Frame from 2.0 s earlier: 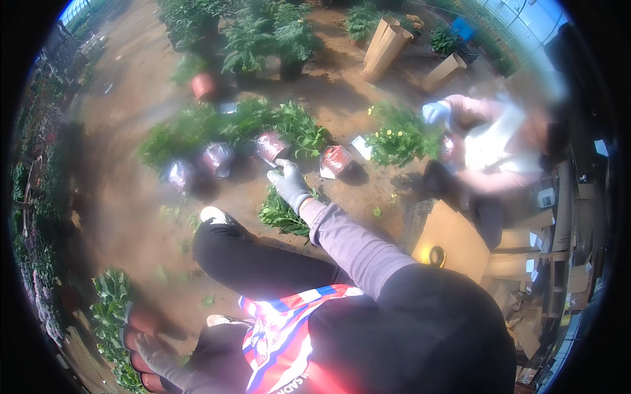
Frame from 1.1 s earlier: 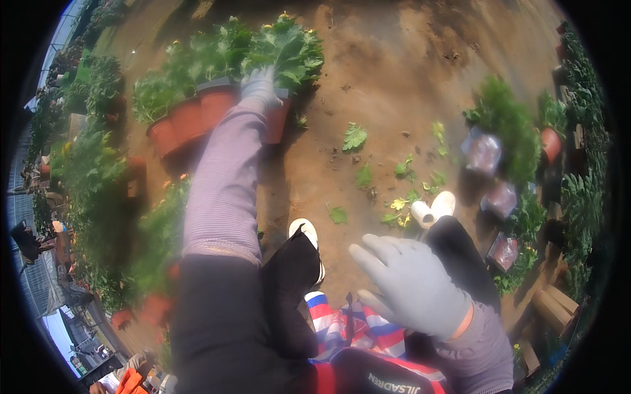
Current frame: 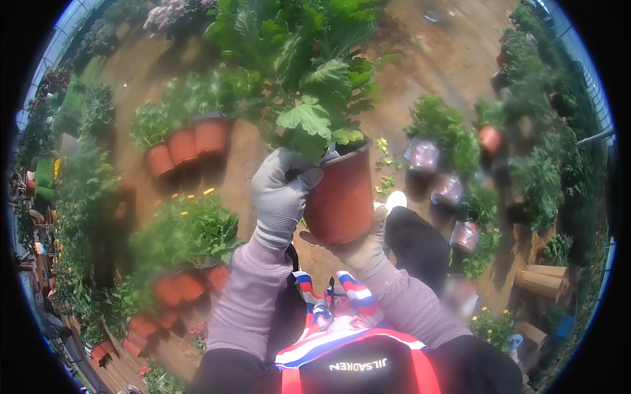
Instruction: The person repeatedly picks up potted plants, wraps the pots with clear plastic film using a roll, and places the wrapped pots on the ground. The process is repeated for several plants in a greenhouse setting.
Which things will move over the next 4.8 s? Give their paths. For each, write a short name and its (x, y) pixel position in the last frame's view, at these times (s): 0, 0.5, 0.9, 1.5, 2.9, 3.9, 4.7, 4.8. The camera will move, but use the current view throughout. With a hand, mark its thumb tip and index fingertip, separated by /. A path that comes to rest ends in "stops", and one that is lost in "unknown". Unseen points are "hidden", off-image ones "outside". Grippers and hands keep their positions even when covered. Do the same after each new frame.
leafy plant in orange pot: (333, 163) (393, 128) (440, 130) (417, 124) (431, 118) (410, 129) (422, 117) (419, 118)
white printed paper label: (329, 153) (332, 168) (339, 227) (348, 230) stops
left hand: (313, 165)/(307, 158) (266, 137)/(271, 131) (335, 201)/(329, 194) (432, 104)/(443, 99) (424, 75)/(411, 69) (393, 141)/(389, 132) (404, 98)/(399, 88) (392, 103)/(389, 91)
right hand: (389, 196)/(336, 180) (450, 180)/(400, 140) (432, 183)/(414, 145) (432, 169)/(406, 137) (455, 166)/(427, 131) (433, 164)/(403, 137) (450, 167)/(424, 133) (451, 168)/(426, 133)

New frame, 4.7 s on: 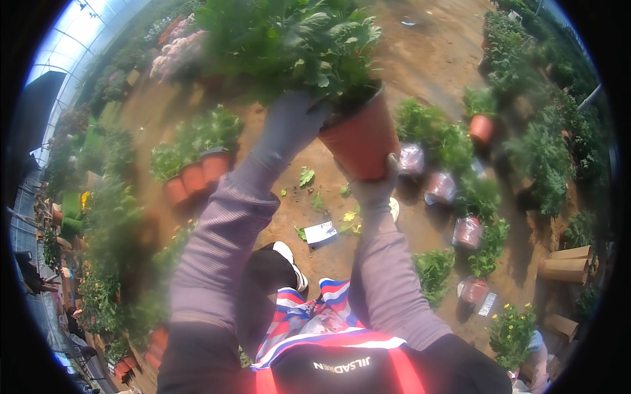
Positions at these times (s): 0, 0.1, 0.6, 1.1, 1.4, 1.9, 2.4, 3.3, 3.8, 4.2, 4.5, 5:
leafy plant in orange pot: (353, 118) (354, 120) (357, 120) (362, 118) (369, 116) (367, 118) (368, 120) (363, 126) (363, 128) (368, 129) stops
left hand: (323, 107)/(322, 100) (323, 114)/(323, 104) (344, 98)/(344, 77) (294, 117)/(297, 113) (317, 122)/(316, 116) (339, 98)/(335, 96) (351, 109)/(349, 99) (346, 102)/(350, 92) (350, 99)/(356, 96) (355, 98)/(356, 92) (346, 100)/(351, 96) (370, 102)/(374, 96)
right hand: (394, 157)/(372, 133) (395, 158)/(373, 132) (396, 157)/(374, 133) (403, 152)/(381, 133) (407, 151)/(384, 133) (406, 151)/(383, 132) (405, 152)/(380, 132) (399, 158)/(373, 136) (401, 158)/(374, 135) (407, 156)/(376, 133) stops

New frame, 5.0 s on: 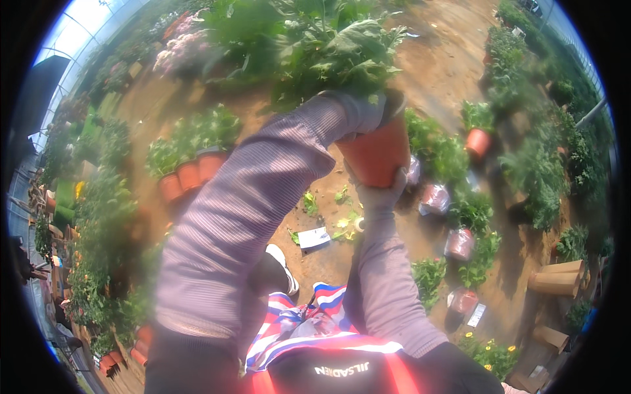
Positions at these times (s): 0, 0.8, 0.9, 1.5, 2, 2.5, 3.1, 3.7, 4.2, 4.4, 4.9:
leafy plant in orange pot: (373, 136) (371, 136) (361, 141) (286, 159) (300, 154) (310, 149) (288, 155) (313, 148) (298, 156) (308, 154) (317, 158)
left hand: (372, 112)/(377, 106) (307, 213)/(302, 174) (327, 202)/(319, 171) (286, 170)/(301, 152) (286, 164)/(312, 155) (286, 170)/(319, 151) (292, 168)/(316, 146) (296, 168)/(323, 149) (298, 173)/(329, 153) (296, 172)/(326, 153) (308, 168)/(325, 160)
right hand: (405, 168)/(380, 141) (394, 166)/(387, 146) (394, 175)/(382, 155) (270, 132)/(283, 110) (310, 156)/(316, 142) (306, 109)/(324, 94) (271, 121)/(284, 104) (318, 140)/(330, 129) (271, 97)/(286, 100) (307, 123)/(320, 121) (319, 147)/(330, 131)

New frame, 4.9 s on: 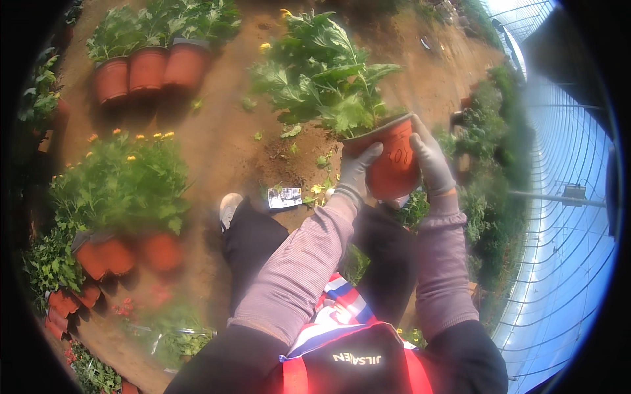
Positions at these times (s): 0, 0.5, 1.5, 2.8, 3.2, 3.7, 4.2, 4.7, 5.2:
leafy plant in orange pot: (383, 138) (377, 129) (358, 130) (385, 178) (363, 179) (362, 177) (357, 183) (377, 200) (378, 209)
left hand: (378, 147)/(376, 139) (392, 151)/(363, 87) (351, 100)/(341, 103) (371, 143)/(376, 143) (364, 183)/(346, 155) (354, 172)/(351, 160) (350, 169)/(346, 158) (367, 180)/(373, 172) (365, 172)/(373, 185)
right hand: (409, 138)/(404, 119) (382, 137)/(372, 113) (376, 129)/(376, 124) (413, 171)/(405, 155) (386, 164)/(381, 158) (378, 163)/(378, 166) (382, 169)/(383, 170) (415, 179)/(401, 180) (391, 193)/(386, 188)

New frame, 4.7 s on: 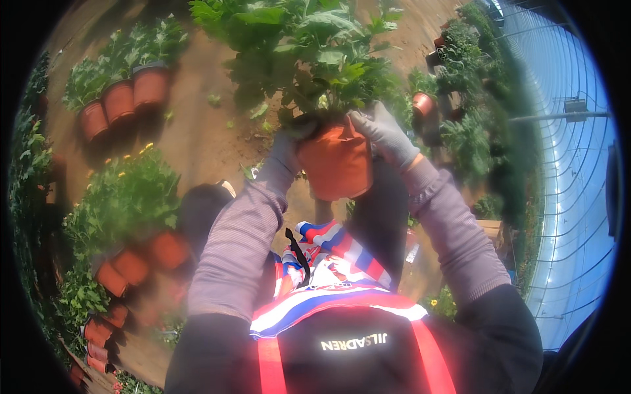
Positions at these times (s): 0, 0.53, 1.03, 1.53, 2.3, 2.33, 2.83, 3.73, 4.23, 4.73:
leafy plant in orange pot: (331, 136) (338, 146) (335, 153) (337, 139) (314, 125) (313, 126) (328, 128) (315, 122) (261, 91) (224, 88)
left hand: (316, 121)/(322, 113) (313, 115)/(329, 126) (334, 141)/(326, 121) (317, 120)/(336, 117) (287, 112)/(297, 109) (287, 112)/(298, 109) (298, 119)/(316, 117) (297, 109)/(310, 109) (245, 71)/(271, 60) (264, 81)/(261, 61)
right hand: (356, 101)/(348, 109) (341, 124)/(339, 124) (339, 131)/(347, 124) (363, 112)/(357, 109) (361, 116)/(359, 118) (359, 116)/(358, 119) (346, 113)/(359, 110) (332, 102)/(336, 93) (331, 38)/(315, 42) (319, 174)/(316, 154)

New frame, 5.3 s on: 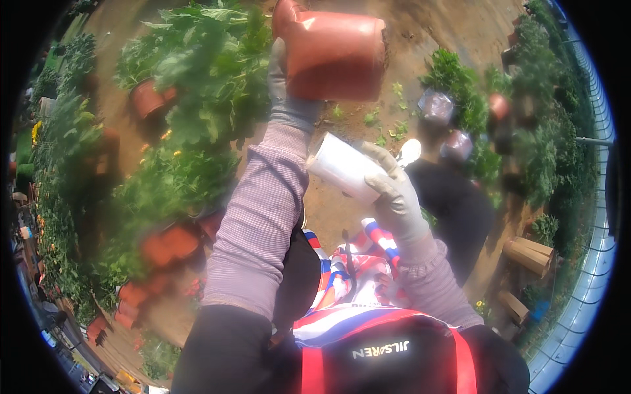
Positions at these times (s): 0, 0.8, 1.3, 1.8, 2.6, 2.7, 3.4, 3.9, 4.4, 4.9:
leafy plant in orange pot: (306, 54) (312, 54) (374, 92) (391, 106) (398, 102) (393, 99) (394, 121) (399, 135) (373, 78) (350, 116)
roll of clear plastic film: (346, 168) (369, 160) (414, 173) (414, 161) (382, 155) (377, 148) (420, 41) (386, 69) (378, 193) (392, 112)
left hand: (282, 42)/(302, 28) (298, 39)/(316, 26) (361, 69)/(374, 69) (394, 87)/(416, 98) (388, 91)/(411, 95) (383, 88)/(408, 94) (375, 88)/(395, 88) (391, 100)/(403, 91) (352, 65)/(367, 60) (361, 82)/(379, 79)
right hand: (365, 176)/(358, 147) (399, 164)/(391, 154) (446, 114)/(443, 110) (400, 73)/(395, 70) (376, 196)/(392, 142) (376, 187)/(380, 151) (447, 72)/(434, 53) (391, 93)/(391, 57) (377, 225)/(386, 196) (405, 126)/(417, 97)

